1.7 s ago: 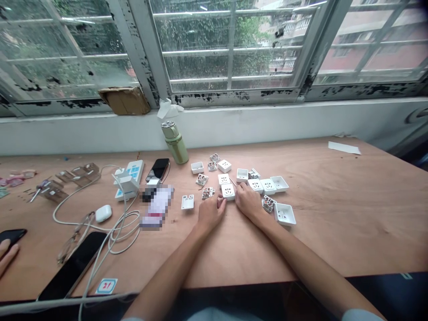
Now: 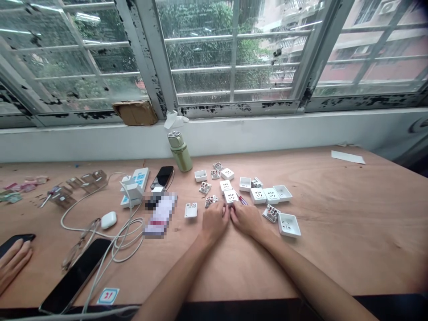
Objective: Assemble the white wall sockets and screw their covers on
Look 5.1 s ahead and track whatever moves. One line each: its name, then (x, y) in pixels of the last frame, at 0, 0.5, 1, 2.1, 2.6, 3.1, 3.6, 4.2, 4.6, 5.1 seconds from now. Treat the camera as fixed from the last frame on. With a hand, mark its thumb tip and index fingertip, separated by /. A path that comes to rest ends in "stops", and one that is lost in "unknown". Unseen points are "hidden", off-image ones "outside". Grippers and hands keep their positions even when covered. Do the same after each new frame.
socket base with metal terminals: (211, 201) (214, 202) (218, 202) (235, 202) (237, 203) stops
white socket cover: (245, 184) (245, 184) (245, 184) (245, 184) (245, 184) (245, 184) (244, 182) (236, 193) (235, 194) (237, 197)
left hand: (226, 207)/(226, 209) (216, 206)/(217, 194) (217, 205)/(215, 195) (234, 208)/(236, 200) (232, 212)/(232, 214) (232, 212)/(231, 215) (232, 211)/(231, 215) (234, 208)/(233, 202) stops
right hand: (233, 209)/(234, 209) (232, 208)/(230, 201) (232, 209)/(231, 206) (241, 203)/(239, 201) (244, 206)/(245, 206) (243, 205)/(243, 206) (237, 193)/(239, 193) (242, 200)/(239, 191) (241, 202)/(239, 191) (243, 207)/(244, 207)

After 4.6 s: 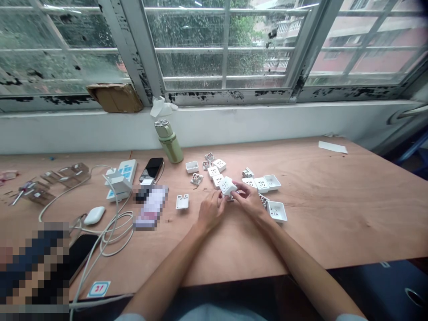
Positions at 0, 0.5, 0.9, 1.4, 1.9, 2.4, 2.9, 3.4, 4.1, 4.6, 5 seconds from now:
left hand: (225, 198)/(225, 197) (225, 197)/(225, 195) (227, 199)/(225, 199) (225, 198)/(225, 199) (224, 197)/(224, 200) (224, 197)/(223, 191) (223, 197)/(224, 191) (224, 197)/(224, 191) (220, 195)/(220, 192) (218, 199)/(218, 197) (216, 197)/(217, 198)
right hand: (232, 192)/(231, 182) (234, 198)/(235, 197) (234, 200)/(238, 202) (234, 201)/(236, 201) (231, 198)/(236, 202) (232, 196)/(233, 193) (232, 196)/(231, 191) (231, 199)/(231, 191) (235, 200)/(233, 191) (234, 202)/(234, 200) (235, 202)/(235, 200)

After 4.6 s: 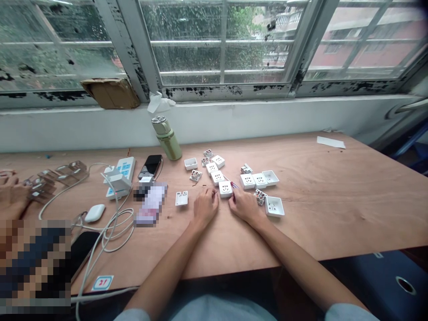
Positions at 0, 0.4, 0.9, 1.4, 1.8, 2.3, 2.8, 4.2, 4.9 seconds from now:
small red-handled screwdriver: (233, 188) (233, 187) (233, 186) (233, 186) (233, 186) (233, 186) (233, 186) (239, 172) (233, 177)
left hand: (217, 194)/(217, 193) (215, 193)/(215, 194) (220, 188)/(220, 189) (218, 186)/(221, 187) (222, 185)/(224, 187) (225, 187)/(224, 188) (226, 194)/(227, 192) stops
right hand: (233, 197)/(233, 195) (233, 197)/(233, 196) (233, 195)/(233, 194) (232, 196)/(231, 189) (233, 196)/(233, 195) (233, 196)/(232, 194) (233, 195)/(234, 197) (243, 170)/(245, 160) (237, 175)/(238, 165)

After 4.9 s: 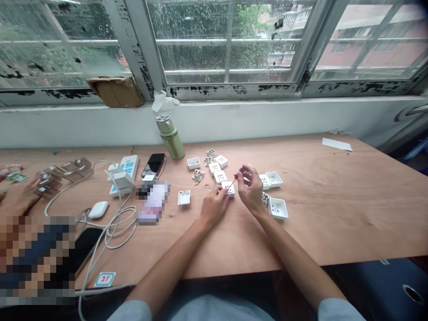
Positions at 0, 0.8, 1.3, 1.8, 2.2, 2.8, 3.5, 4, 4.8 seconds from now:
small red-handled screwdriver: (236, 177) (228, 174) stops
right hand: (240, 175)/(241, 165) (230, 172)/(224, 172) (229, 171)/(228, 177) (233, 179)/(226, 178) (230, 174)/(227, 176) (233, 178)/(226, 176) stops

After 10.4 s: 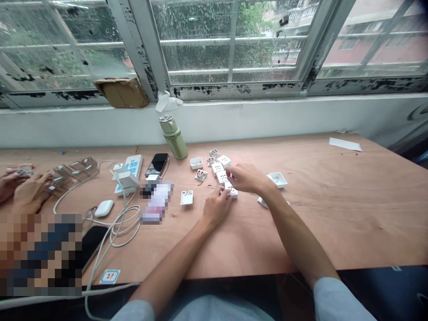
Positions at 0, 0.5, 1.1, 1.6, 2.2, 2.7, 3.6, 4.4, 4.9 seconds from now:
small red-handled screwdriver: (231, 176) (231, 176) (230, 176) (230, 176) (231, 176) (241, 172) (234, 181) stops
left hand: (231, 197)/(231, 193) (231, 196)/(231, 193) (231, 196)/(231, 194) (231, 196)/(231, 194) (231, 196)/(231, 194) (231, 196)/(231, 193) (226, 193)/(226, 188) (221, 197)/(222, 201) (222, 197)/(221, 201)
right hand: (233, 177)/(230, 180) (233, 177)/(230, 179) (235, 181)/(229, 180) (235, 180)/(230, 180) (235, 180)/(230, 180) (243, 174)/(241, 174) (236, 187)/(235, 186) (236, 197)/(236, 198) (235, 197)/(235, 195)

